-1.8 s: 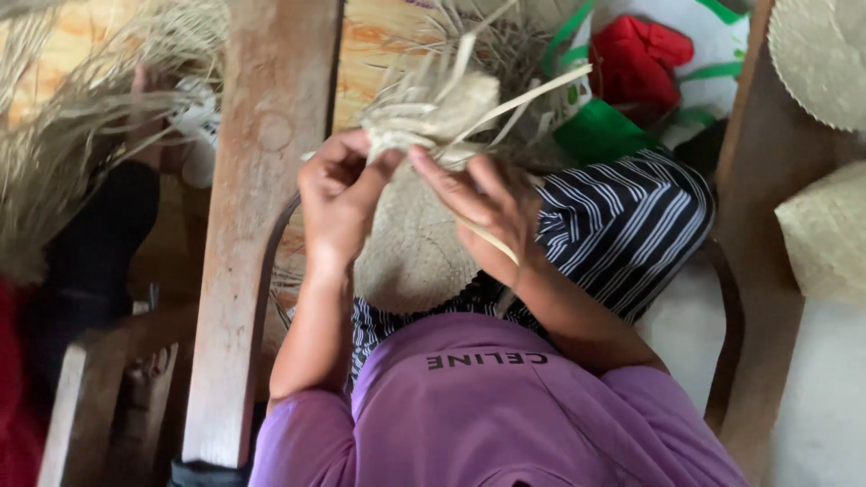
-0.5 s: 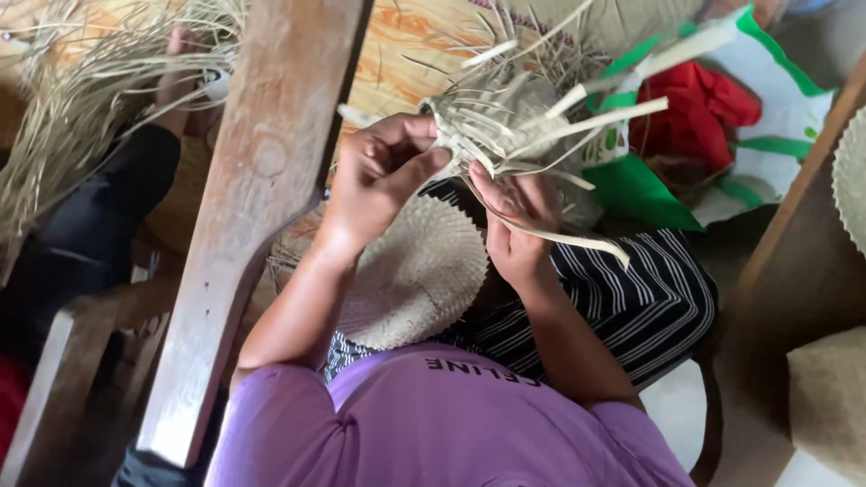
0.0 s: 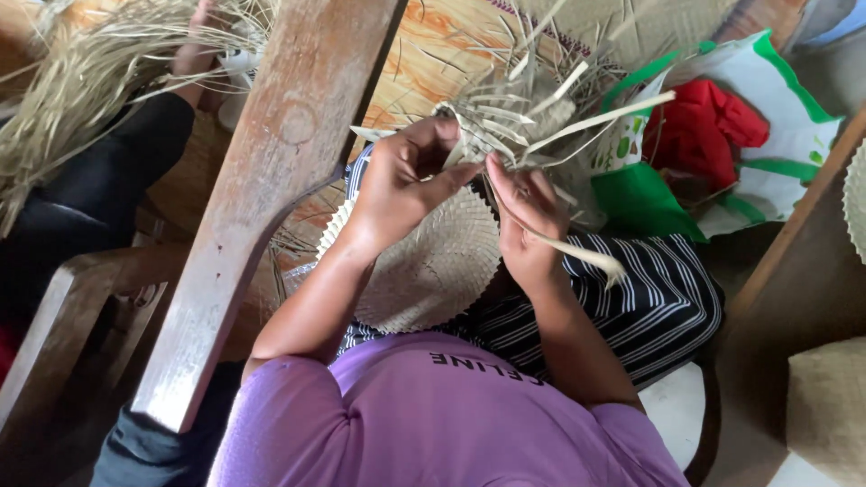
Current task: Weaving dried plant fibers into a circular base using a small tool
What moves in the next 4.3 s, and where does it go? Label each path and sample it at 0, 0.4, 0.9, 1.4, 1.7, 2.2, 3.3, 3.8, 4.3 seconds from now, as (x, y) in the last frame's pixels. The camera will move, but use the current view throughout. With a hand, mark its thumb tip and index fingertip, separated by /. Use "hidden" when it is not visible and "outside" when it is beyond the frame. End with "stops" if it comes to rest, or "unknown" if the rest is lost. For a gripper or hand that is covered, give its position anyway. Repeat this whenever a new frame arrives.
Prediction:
unfinished woven piece with loose fiber strips: (498, 119) (497, 127) (508, 140) (502, 157) (505, 165) (507, 171) (441, 194) (382, 208) (386, 200)
small white-handled blade tool: hidden hidden hidden hidden hidden hidden (441, 241) (377, 248) (377, 242)
left hand: (489, 170)/(483, 141) (478, 175)/(473, 136) (478, 199)/(479, 171) (464, 203)/(472, 195) (464, 210)/(474, 205) (466, 218)/(477, 211) (389, 207)/(397, 211) (341, 234)/(344, 222) (337, 222)/(341, 210)
right hand: (500, 187)/(489, 162) (500, 196)/(480, 163) (517, 204)/(484, 183) (517, 212)/(486, 199) (519, 214)/(489, 204) (515, 224)/(494, 214) (445, 252)/(424, 225) (386, 256)/(366, 234) (382, 251)/(365, 235)

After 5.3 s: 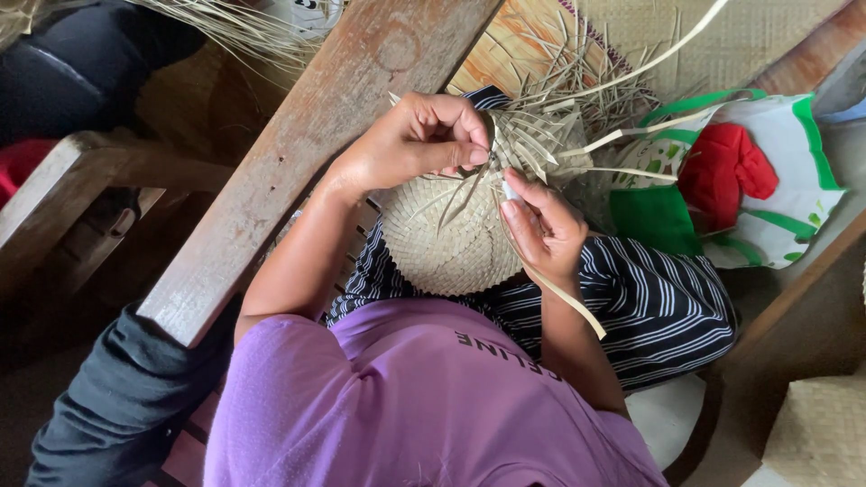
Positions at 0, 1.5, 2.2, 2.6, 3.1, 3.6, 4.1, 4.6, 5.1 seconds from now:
unfinished woven piece with loose fiber strips: (533, 146) (522, 151) (525, 153) (525, 146) (524, 141) (501, 117) (527, 145) (530, 155) (516, 141)
small white-handled blade tool: (507, 188) hidden (496, 195) (492, 195) (489, 194) (514, 217) (728, 252) (528, 202) (525, 195)
left hand: (483, 157)/(483, 153) (468, 171)/(461, 158) (475, 158)/(485, 142) (472, 162)/(488, 155) (479, 162)/(476, 146) (447, 117)/(452, 110) (496, 162)/(494, 151) (504, 200)/(492, 135) (489, 179)/(466, 112)
right hand: (509, 204)/(511, 176) (493, 200)/(479, 175) (499, 206)/(495, 184) (498, 209)/(488, 181) (498, 209)/(484, 173) (509, 227)/(510, 194) (727, 241)/(719, 241) (496, 207)/(502, 206) (496, 199)/(496, 205)

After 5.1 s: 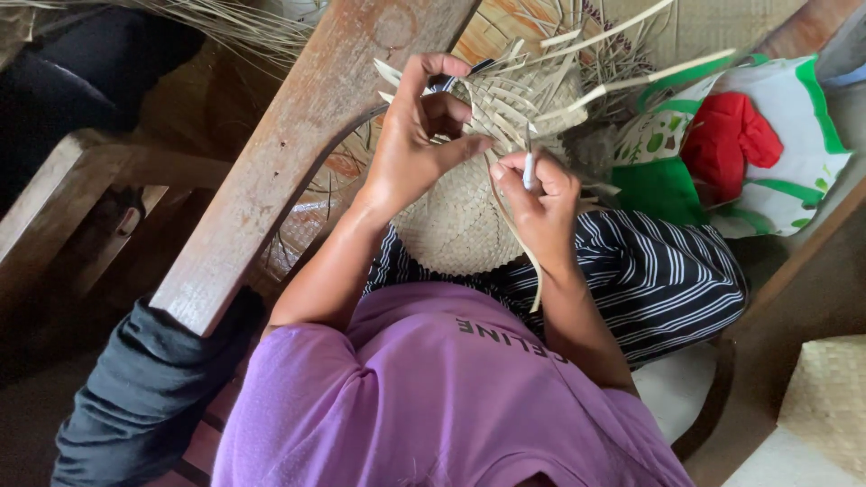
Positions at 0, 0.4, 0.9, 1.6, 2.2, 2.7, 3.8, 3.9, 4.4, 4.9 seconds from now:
unfinished woven piece with loose fiber strips: (517, 106) (514, 102) (509, 92) (542, 114) (539, 93) (531, 115) (529, 170) (534, 176) (530, 151) (534, 151)
small white-handled blade tool: (528, 162) (522, 160) (524, 158) (521, 161) (557, 129) (571, 142) (750, 171) (723, 211) hidden hidden
left hand: (491, 146)/(465, 76) (489, 140)/(466, 79) (478, 126)/(449, 72) (509, 135)/(524, 90) (507, 139)/(520, 80) (518, 146)/(537, 89) (505, 153)/(521, 147) (508, 162)/(532, 152) (498, 159)/(513, 110) (498, 153)/(505, 106)
right hand: (499, 168)/(499, 174) (495, 167)/(497, 181) (500, 166)/(494, 167) (531, 176)/(525, 137) (535, 141)/(540, 138) (541, 152)/(569, 175) (723, 191)/(771, 152) (705, 222)/(735, 183) (538, 202)/(522, 155) (536, 213)/(518, 159)

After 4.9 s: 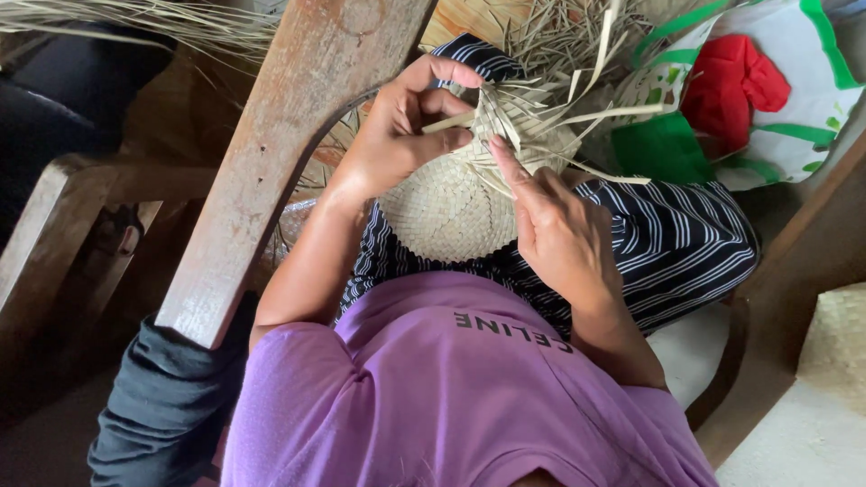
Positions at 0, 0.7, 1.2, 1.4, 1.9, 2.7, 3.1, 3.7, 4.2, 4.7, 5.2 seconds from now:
unfinished woven piece with loose fiber strips: (514, 130) (506, 132) (507, 128) (505, 125) (504, 127) (500, 125) (495, 126) (497, 127) (490, 134) stops
left hand: (476, 136)/(478, 86) (466, 124)/(454, 85) (463, 123)/(449, 87) (459, 123)/(447, 93) (460, 140)/(441, 101) (454, 144)/(446, 95) (444, 134)/(445, 100) (459, 150)/(454, 113) (445, 151)/(455, 127) (443, 152)/(454, 137) (445, 155)/(456, 127)
right hand: (525, 194)/(498, 140) (505, 180)/(486, 147) (489, 174)/(486, 142) (489, 177)/(483, 140) (483, 175)/(483, 138) (498, 167)/(482, 137) (490, 172)/(479, 141) (488, 180)/(474, 144) (484, 179)/(472, 148) (488, 180)/(467, 150) (479, 177)/(474, 149)

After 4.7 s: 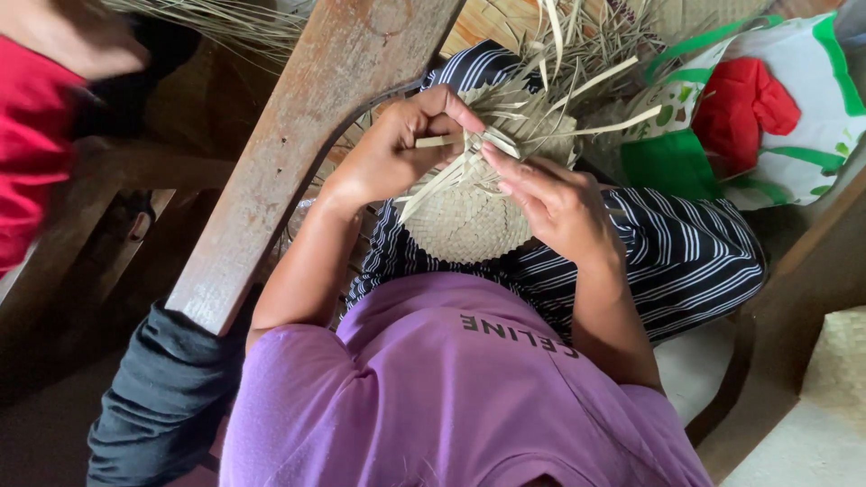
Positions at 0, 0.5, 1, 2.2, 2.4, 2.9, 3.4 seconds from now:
left hand: (467, 150)/(479, 135) (469, 153)/(482, 126) (471, 155)/(477, 130) (477, 151)/(484, 114) (476, 150)/(483, 119) (477, 159)/(489, 133) (478, 152)/(501, 139)
right hand: (508, 181)/(490, 149) (500, 177)/(497, 149) (499, 177)/(502, 163) (506, 178)/(503, 156) (506, 179)/(503, 154) (508, 180)/(505, 159) (514, 187)/(511, 167)

